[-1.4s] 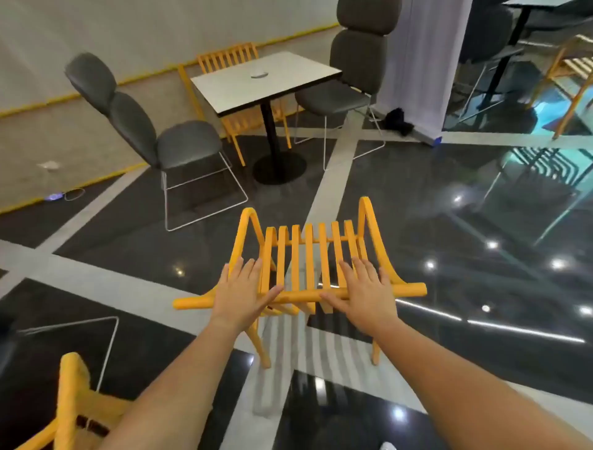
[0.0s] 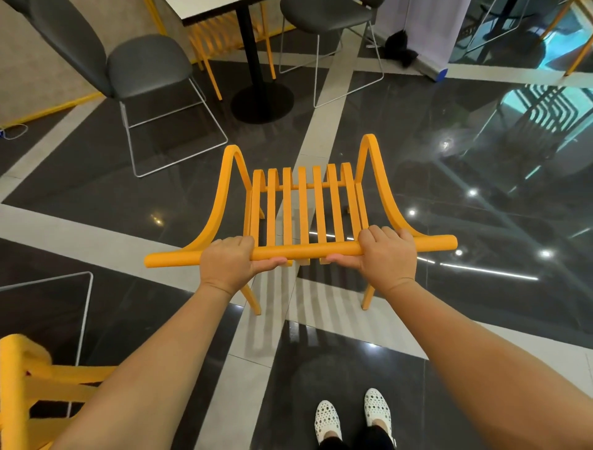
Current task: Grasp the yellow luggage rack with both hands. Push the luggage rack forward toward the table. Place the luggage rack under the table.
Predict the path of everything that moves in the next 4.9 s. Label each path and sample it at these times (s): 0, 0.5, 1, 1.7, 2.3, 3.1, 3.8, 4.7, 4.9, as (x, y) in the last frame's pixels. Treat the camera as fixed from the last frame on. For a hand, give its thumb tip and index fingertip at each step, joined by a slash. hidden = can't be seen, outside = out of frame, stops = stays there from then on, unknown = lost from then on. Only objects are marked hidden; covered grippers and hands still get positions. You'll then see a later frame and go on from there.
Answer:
yellow slatted chair-like luggage rack: (302, 221) (309, 191) (324, 138) (341, 72) (341, 39) (330, 13) (317, 1) stops
left hand: (281, 252)/(245, 260) (283, 217)/(249, 225) (303, 159)/(272, 169) (325, 83)/(298, 98) (334, 51)/(309, 69) (326, 24)/(306, 44) (315, 9)/(296, 30) (323, 4)/(306, 21) (322, 9)/(304, 23)
right hand: (331, 251)/(368, 249) (329, 219)/(364, 221) (341, 161)/(373, 166) (354, 86)/(377, 93) (357, 52)/(377, 56) (347, 20)/(361, 24) (333, 6)/(347, 12) outside/(352, 3) outside/(350, 6)

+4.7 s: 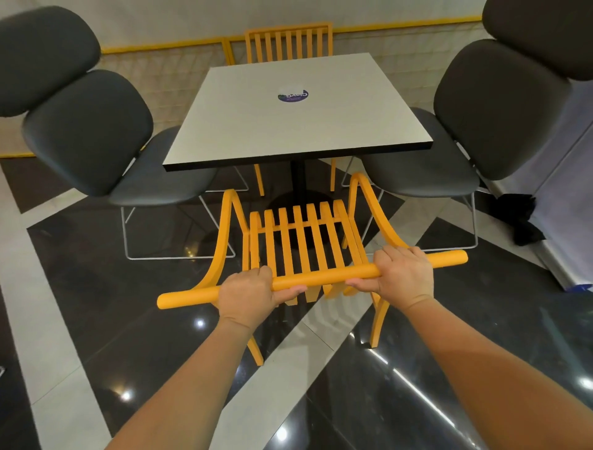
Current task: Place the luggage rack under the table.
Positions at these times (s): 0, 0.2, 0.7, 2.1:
yellow slatted chair-like luggage rack: (302, 255) (301, 253) (297, 241) (296, 211)
left hand: (301, 283)/(262, 294) (299, 284)/(260, 292) (269, 267)/(232, 278) (276, 227)/(244, 239)
right hand: (347, 271)/(383, 269) (345, 271)/(381, 268) (315, 269)/(352, 269) (317, 226)/(350, 228)

